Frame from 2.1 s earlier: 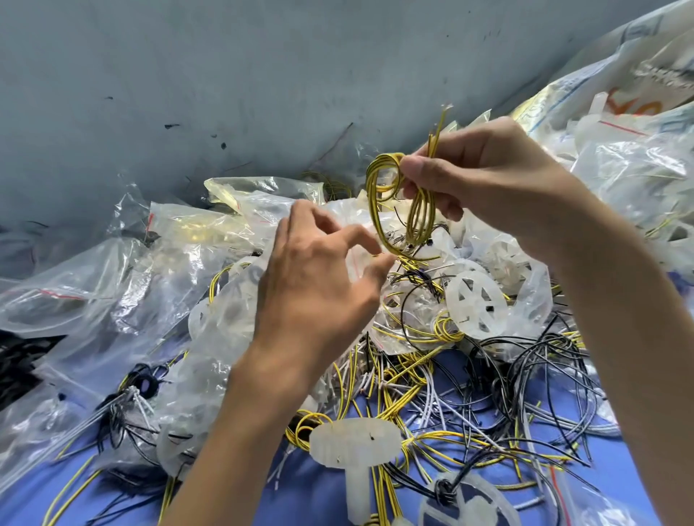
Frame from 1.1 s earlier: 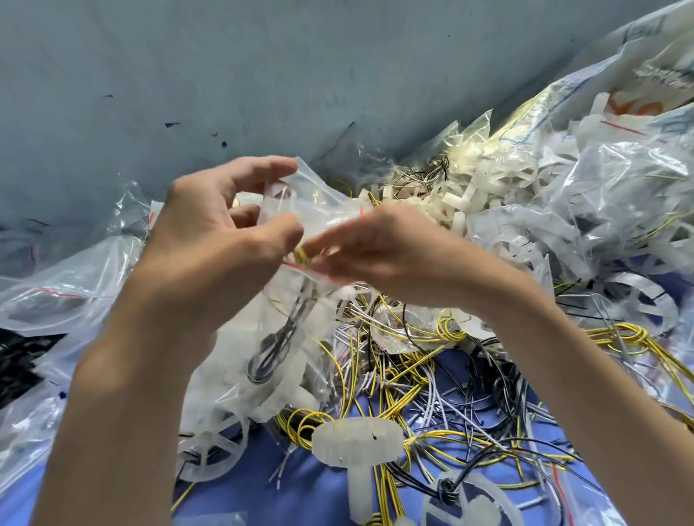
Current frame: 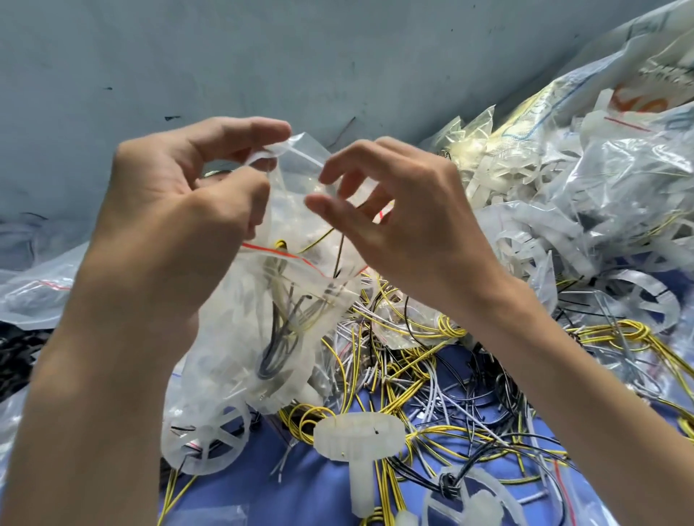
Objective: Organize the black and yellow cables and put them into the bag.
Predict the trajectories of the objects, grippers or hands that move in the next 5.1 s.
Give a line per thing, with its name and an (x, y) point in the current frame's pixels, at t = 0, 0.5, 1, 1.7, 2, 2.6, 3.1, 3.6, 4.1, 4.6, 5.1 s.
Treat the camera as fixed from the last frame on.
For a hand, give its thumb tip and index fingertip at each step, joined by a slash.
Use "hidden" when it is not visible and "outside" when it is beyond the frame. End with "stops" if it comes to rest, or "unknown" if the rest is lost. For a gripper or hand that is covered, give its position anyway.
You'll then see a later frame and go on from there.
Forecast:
coiled yellow cable bundle: (284, 284) (270, 292) (263, 297) (271, 297) (281, 293) hidden hidden hidden hidden hidden hidden
large clear zip bag with red stripe: (276, 293) (271, 281) (266, 280) (272, 286) (283, 296) (319, 333) stops
gray cable bundle: hidden hidden hidden (390, 272) (400, 187) (413, 197) (358, 218) (363, 202) (374, 216) (361, 189) (357, 188)
knotted yellow cable bundle: (447, 328) (447, 328) (440, 316) (430, 299) (394, 282) (414, 267) (349, 413) stops
left hand: (256, 190)/(305, 138) (225, 180)/(267, 133) (213, 168)/(244, 129) (235, 172)/(266, 137) (266, 195)/(308, 144) (427, 249)/(384, 206) (363, 226)/(364, 235) (358, 208)/(360, 222) (348, 241)/(351, 260) (405, 228)/(385, 205) (399, 210)/(362, 215)
right hand: (309, 191)/(321, 180) (377, 161)/(368, 161) (374, 329)/(372, 318) (362, 238)/(363, 248) (386, 151)/(397, 157) (423, 105)/(425, 114) (382, 103)/(356, 180) (364, 213)/(346, 187) (405, 185)/(387, 185) (370, 168)/(367, 184) (336, 205)/(326, 181)

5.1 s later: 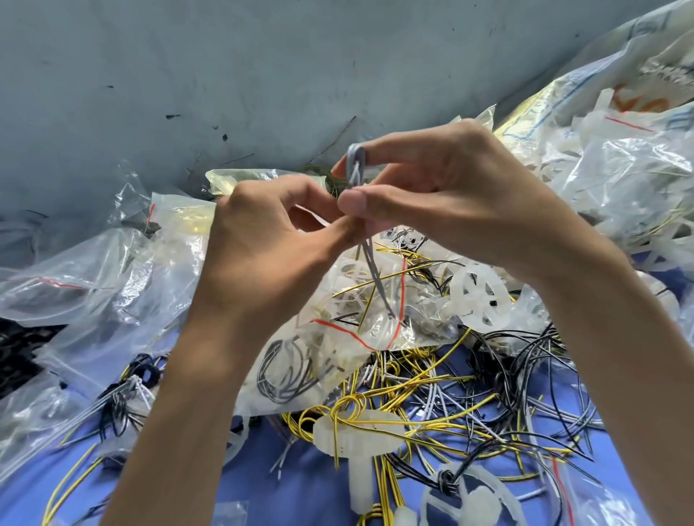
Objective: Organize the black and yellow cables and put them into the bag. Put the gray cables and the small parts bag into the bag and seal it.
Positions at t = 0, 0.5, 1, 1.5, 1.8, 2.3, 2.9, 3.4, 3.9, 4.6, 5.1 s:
coiled yellow cable bundle: hidden hidden hidden hidden hidden hidden (314, 326) (278, 267) (322, 264) (273, 370) (269, 413)
large clear zip bag with red stripe: (317, 331) (317, 331) (317, 331) (317, 331) (317, 331) (317, 331) (292, 304) (272, 278) (298, 281) (240, 332) (247, 376)
gray cable bundle: (358, 184) (366, 191) (363, 196) (347, 177) (348, 180) (397, 223) (300, 291) (283, 300) (259, 311) hidden hidden
left hand: (400, 207)/(362, 212) (390, 230)/(392, 203) (383, 213)/(383, 201) (362, 190)/(367, 189) (368, 191)/(366, 199) (339, 234)/(341, 234) (325, 149)/(322, 152) (219, 121)/(208, 123) (230, 186)/(258, 106) unknown
right hand: (336, 202)/(326, 177) (353, 166)/(338, 121) (358, 139)/(350, 129) (346, 204)/(345, 200) (362, 193)/(350, 192) (407, 235)/(393, 218) (315, 293)/(303, 296) (282, 266)/(292, 256) (343, 185)/(372, 219) (338, 257)/(349, 291) (348, 349)/(343, 335)

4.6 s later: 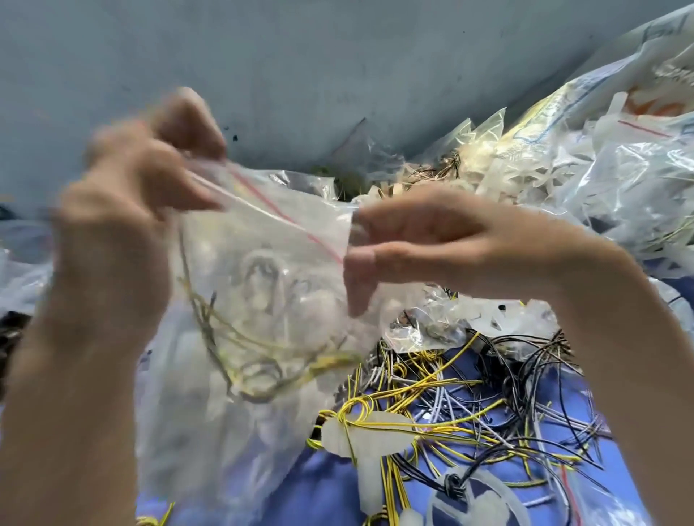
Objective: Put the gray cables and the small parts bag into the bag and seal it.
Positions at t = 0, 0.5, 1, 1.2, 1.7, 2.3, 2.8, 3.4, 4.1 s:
coiled yellow cable bundle: (284, 369) (280, 411) (284, 396) (276, 394) (277, 395) (267, 405) (258, 409) (263, 406) (265, 406)
large clear zip bag with red stripe: (255, 331) (258, 375) (257, 356) (251, 358) (258, 363) (248, 373) (240, 376) (244, 377) (247, 376)
small zip bag of metal parts: (423, 325) (423, 325) (423, 325) (423, 325) (423, 325) (423, 325) (438, 347) (438, 334) (436, 342)
right hand: (350, 260)/(360, 293) (357, 351)/(353, 336) (352, 300)/(356, 302) (343, 286)/(350, 288) (329, 265)/(342, 262) (362, 335)/(343, 311) (412, 351)/(405, 336) (446, 329)/(414, 306) (410, 321)/(392, 303)

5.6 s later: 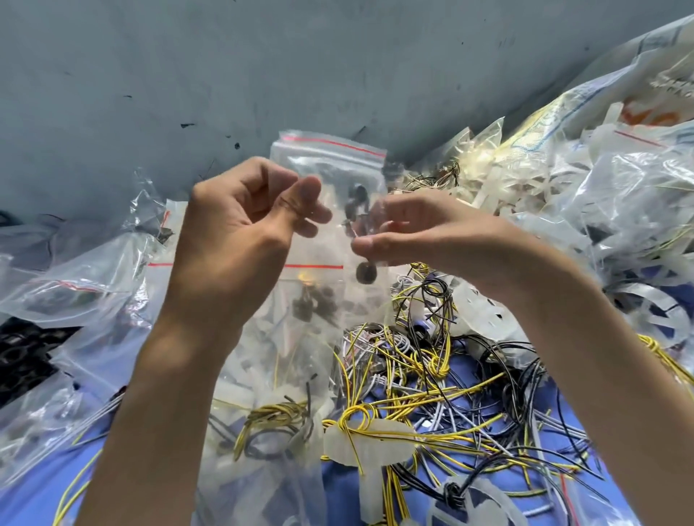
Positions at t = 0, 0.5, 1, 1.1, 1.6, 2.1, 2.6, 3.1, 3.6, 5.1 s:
coiled yellow cable bundle: (271, 418) (271, 418) (271, 418) (271, 418) (271, 418) (271, 418) (271, 418) (271, 418) (271, 418) (311, 461)
large clear zip bag with red stripe: (266, 385) (266, 385) (266, 385) (266, 385) (266, 385) (266, 385) (266, 385) (266, 385) (266, 385) (293, 419)
small zip bag of metal parts: (331, 228) (366, 209) (390, 201) (397, 207) (393, 188) (434, 215) (417, 218) (423, 231) (412, 207) (398, 237)
left hand: (323, 177)/(317, 200) (396, 224)/(347, 179) (415, 242)/(403, 142) (415, 246)/(396, 155) (362, 200)/(370, 158) (401, 174)/(375, 201) (392, 209)/(388, 258) (393, 212)/(379, 245) (452, 249)/(416, 207) (366, 321)/(374, 299)
right hand: (356, 250)/(352, 248) (376, 179)/(392, 174) (403, 153)/(417, 74) (414, 147)/(394, 107) (427, 229)/(396, 125) (430, 164)/(416, 112) (439, 179)/(412, 99) (429, 192)/(416, 209) (411, 148)/(411, 171) (371, 257)/(387, 205)

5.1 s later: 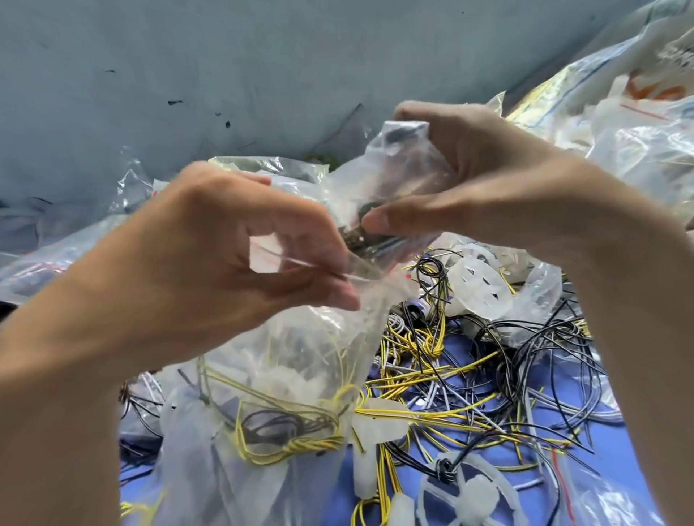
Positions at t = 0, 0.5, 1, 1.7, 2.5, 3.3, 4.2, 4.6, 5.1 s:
coiled yellow cable bundle: (291, 439) (319, 439) (314, 456) (278, 454) (277, 451) (275, 448) (275, 454) stops
large clear zip bag with red stripe: (271, 396) (297, 403) (287, 383) (265, 371) (250, 370) (253, 369) (262, 364) (264, 368) (268, 368)
small zip bag of metal parts: (385, 201) (369, 312) (301, 400) (279, 392) (276, 391) (272, 390) (274, 391) stops
left hand: (353, 295)/(363, 274) (406, 287)/(415, 261) (362, 258)/(361, 223) (178, 247)/(184, 250) (146, 245)/(148, 218) (159, 255)/(158, 217) (200, 256)/(192, 213) (216, 254)/(220, 217) (230, 253)/(225, 212)
right hand: (361, 230)/(377, 174) (387, 296)/(343, 258) (375, 240)/(365, 318) (367, 294)/(358, 291) (328, 262)/(360, 294) (324, 268)/(362, 293) (333, 278)/(381, 286) (309, 280)/(363, 296) (323, 274)/(363, 300)

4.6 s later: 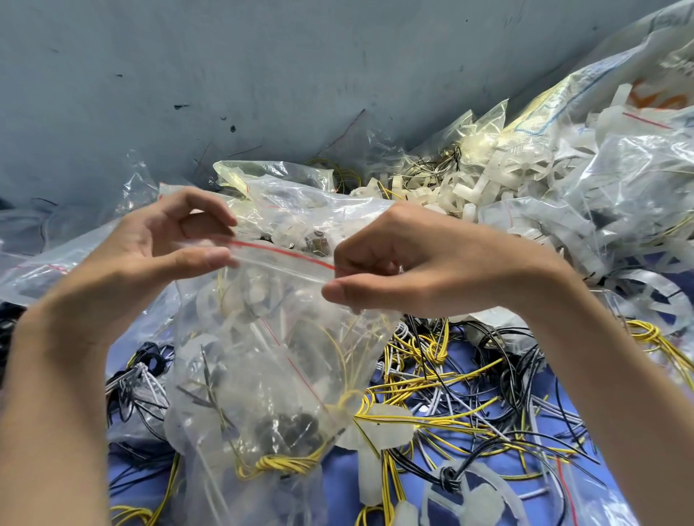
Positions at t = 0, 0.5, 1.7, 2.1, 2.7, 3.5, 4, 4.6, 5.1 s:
coiled yellow cable bundle: (282, 463) (281, 462) (283, 475) (287, 480) (287, 485) (280, 431) (270, 224) (356, 131) (528, 164)
large clear zip bag with red stripe: (271, 374) (276, 373) (286, 378) (298, 375) (298, 380) (257, 377) (205, 216) (344, 204) (524, 191)
small zip bag of metal parts: (282, 399) (284, 398) (286, 408) (290, 408) (289, 412) (278, 404) (259, 257) hidden hidden
left hand: (223, 259)/(228, 223) (238, 258)/(233, 218) (295, 280)/(290, 236) (311, 280)/(299, 249) (323, 290)/(300, 257) (252, 339)/(259, 320) unknown
right hand: (316, 286)/(370, 303) (329, 280)/(370, 307) (321, 281)/(368, 294) (317, 280)/(361, 280) (312, 280)/(351, 290) (308, 250)/(335, 275) (273, 328)/(273, 171) (365, 170)/(356, 110) (521, 189)/(595, 129)

